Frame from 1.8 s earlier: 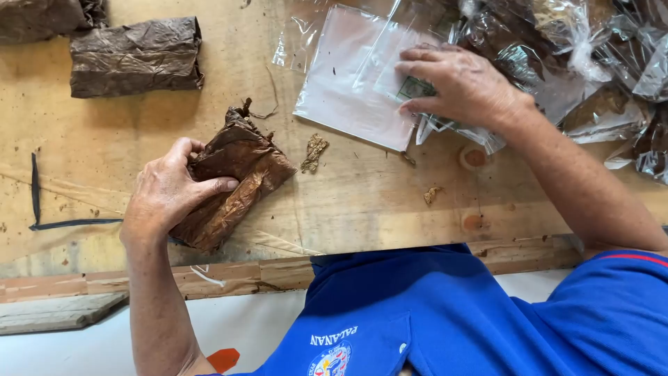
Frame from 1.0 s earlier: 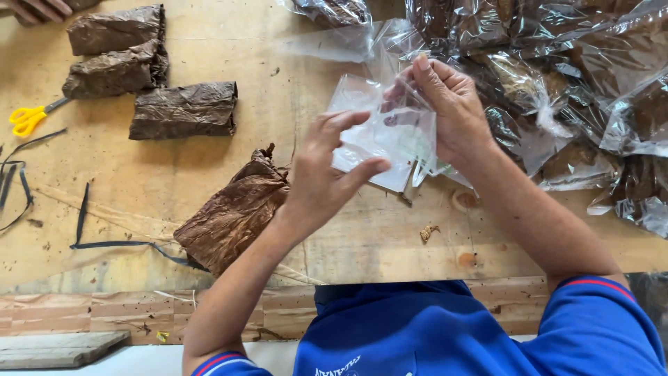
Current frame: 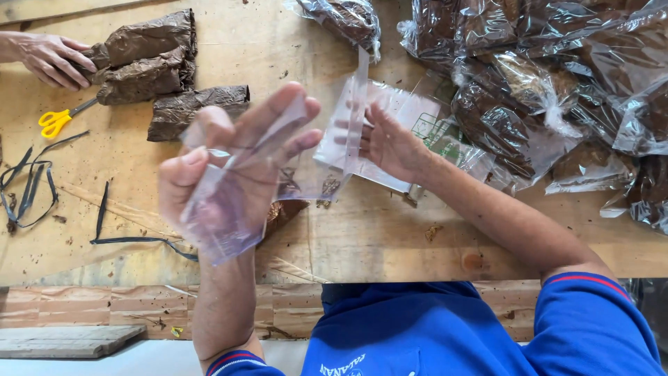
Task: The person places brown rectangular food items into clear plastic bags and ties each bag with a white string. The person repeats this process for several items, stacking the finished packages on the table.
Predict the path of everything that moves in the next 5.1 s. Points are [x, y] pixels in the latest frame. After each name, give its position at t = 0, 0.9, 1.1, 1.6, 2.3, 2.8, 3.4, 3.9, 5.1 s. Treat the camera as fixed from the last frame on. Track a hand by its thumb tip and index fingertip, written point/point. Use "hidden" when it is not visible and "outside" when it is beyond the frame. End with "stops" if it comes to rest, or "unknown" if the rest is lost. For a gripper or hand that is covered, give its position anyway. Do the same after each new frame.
clear plastic bag: [282, 167] [279, 135] [282, 142] [353, 193] [303, 187] [297, 195] [289, 187] [305, 201] [387, 259]
left hand: [208, 155]/[226, 154] [241, 123]/[206, 96] [358, 180]/[324, 118] [374, 257]/[380, 255] [356, 277]/[360, 274] [404, 271]/[391, 256] [387, 263]/[377, 254] [377, 250]/[370, 235] [353, 252]/[342, 253]
right hand: [377, 105]/[343, 103] [380, 90]/[376, 78] [370, 161]/[367, 154] [396, 257]/[382, 248] [417, 233]/[414, 225] [403, 244]/[406, 243] [392, 264]/[399, 260] [411, 264]/[418, 258] [424, 282]/[459, 281]

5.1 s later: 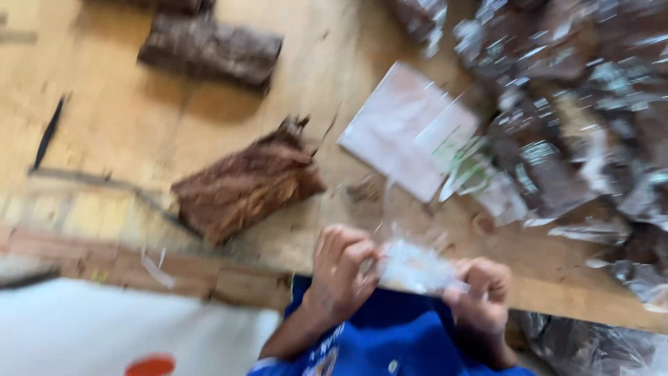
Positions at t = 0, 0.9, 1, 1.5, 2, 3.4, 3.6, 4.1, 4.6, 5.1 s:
folded brown tobacco leaf bundle: [248, 185] [248, 185] [248, 185] [248, 185] [248, 185] [381, 235] [397, 241] [374, 254] [373, 232] [372, 225]
clear plastic bag: [415, 266] [436, 228] [424, 227] [408, 219] [423, 219] [442, 174] [448, 168] [444, 169] [413, 152] [391, 153]
left hand: [384, 252]/[372, 251] [391, 268]/[393, 228] [385, 262]/[384, 221] [368, 259]/[389, 204] [368, 345]/[397, 312] [371, 266]/[387, 215] [391, 263]/[417, 227] [395, 232]/[413, 185] [361, 192]/[372, 170] [371, 208]/[368, 175]
right hand: [447, 297]/[478, 302] [376, 315]/[393, 264] [377, 297]/[377, 272] [408, 325]/[400, 316] [462, 274]/[468, 270] [433, 196]/[434, 191] [434, 194]/[432, 192] [397, 226]/[403, 207] [388, 249]/[393, 243] [390, 241]/[401, 203]

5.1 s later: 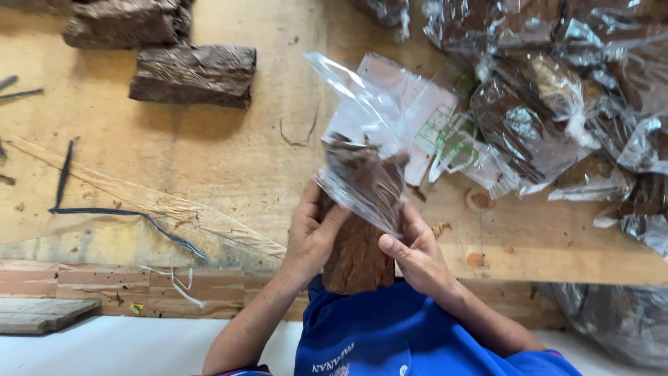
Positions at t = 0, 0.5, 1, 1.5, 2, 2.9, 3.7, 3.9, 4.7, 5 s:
folded brown tobacco leaf bundle: [361, 217] [369, 217] [380, 186] [353, 170] [386, 184] [375, 193] [302, 166] [319, 164] [327, 169] [357, 202]
clear plastic bag: [363, 146] [366, 158] [379, 145] [355, 156] [393, 167] [376, 178] [299, 166] [319, 169] [317, 190] [350, 226]
left hand: [350, 201]/[343, 171] [334, 190]/[315, 176] [348, 304]/[348, 206] [345, 235]/[324, 201] [361, 224]/[360, 196] [356, 224]/[324, 189] [325, 213]/[331, 197] [325, 212]/[339, 201] [337, 228]/[297, 158] [390, 263]/[375, 203]
right hand: [377, 230]/[384, 193] [390, 230]/[394, 201] [401, 223]/[413, 186] [369, 263]/[377, 242] [384, 210]/[405, 164] [352, 284]/[334, 276] [358, 237]/[362, 192] [354, 247]/[364, 250] [363, 284]/[371, 235] [365, 232]/[371, 193]

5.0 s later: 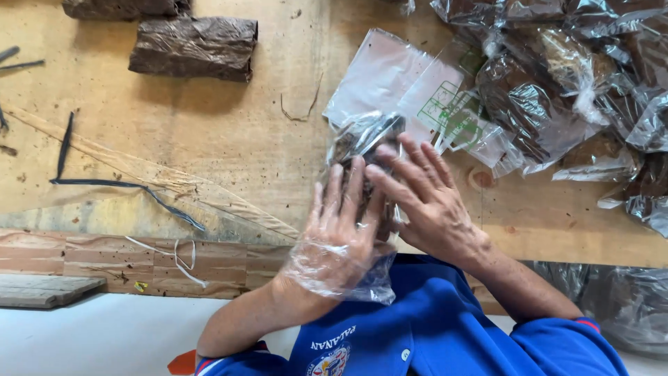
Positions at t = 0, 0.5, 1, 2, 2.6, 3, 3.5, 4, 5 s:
folded brown tobacco leaf bundle: [363, 183] [352, 186] [342, 180] [367, 112] [385, 107] [453, 140] [394, 177] [421, 201] [397, 208]
clear plastic bag: [355, 207] [350, 203] [340, 196] [403, 97] [399, 73] [475, 112] [421, 162] [428, 176] [397, 208]
left hand: [395, 246]/[382, 184] [342, 290]/[330, 245] [313, 285]/[316, 281] [309, 83]/[332, 70] [396, 8]/[389, 19] [466, 189]/[424, 44] [484, 148]/[487, 87] [492, 130]/[491, 80] [509, 127]/[492, 98]
right hand: [371, 214]/[378, 173] [370, 195]/[345, 166] [342, 206]/[315, 183] [484, 65]/[444, 92] [430, 51]/[435, 33] [527, 61]/[442, 94] [415, 167]/[417, 125] [368, 200]/[342, 180] [382, 204]/[370, 196]

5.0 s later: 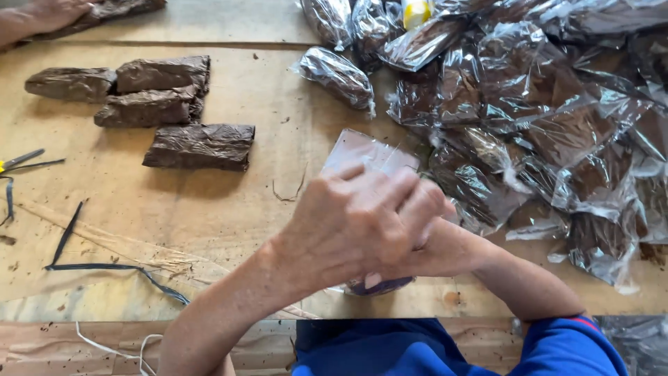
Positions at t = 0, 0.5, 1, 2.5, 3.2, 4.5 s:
folded brown tobacco leaf bundle: [378, 274] [397, 266] [410, 266] [402, 256] [378, 191] [366, 180]
clear plastic bag: [378, 274] [397, 266] [407, 260] [403, 252] [381, 185] [370, 173]
left hand: [443, 210]/[429, 192] [426, 236]/[463, 207] [349, 189]/[359, 202] [380, 219]/[395, 204] [377, 165]/[383, 153] [376, 178]/[380, 170]
right hand: [366, 272]/[356, 267] [391, 240]/[380, 236] [378, 258]/[412, 253] [407, 235]/[402, 234] [396, 165]/[391, 154] [385, 181]/[383, 176]

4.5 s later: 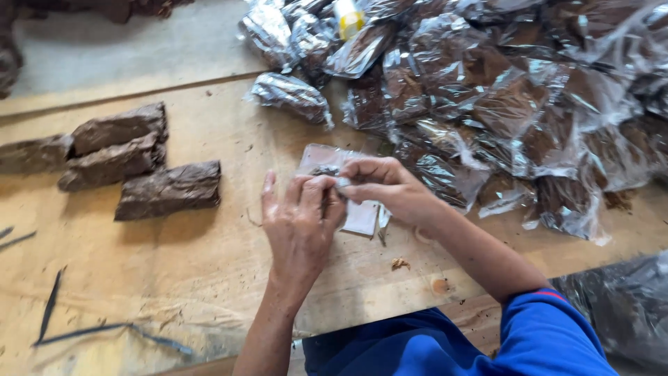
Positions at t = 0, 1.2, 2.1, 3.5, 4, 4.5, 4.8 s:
folded brown tobacco leaf bundle: [326, 193] [334, 208] [329, 228] hidden hidden hidden hidden
clear plastic bag: [328, 186] [334, 203] [327, 223] hidden hidden hidden hidden
left hand: [334, 189]/[335, 181] [323, 191]/[322, 182] [287, 200]/[283, 192] [257, 254]/[257, 246] [278, 255]/[280, 247] [281, 256]/[280, 250] [284, 259]/[283, 254]
right hand: [345, 190]/[342, 186] [327, 184]/[324, 182] [310, 211]/[300, 178] [334, 195]/[326, 164] [335, 187]/[336, 186] [323, 198]/[323, 181] [325, 186]/[325, 164]

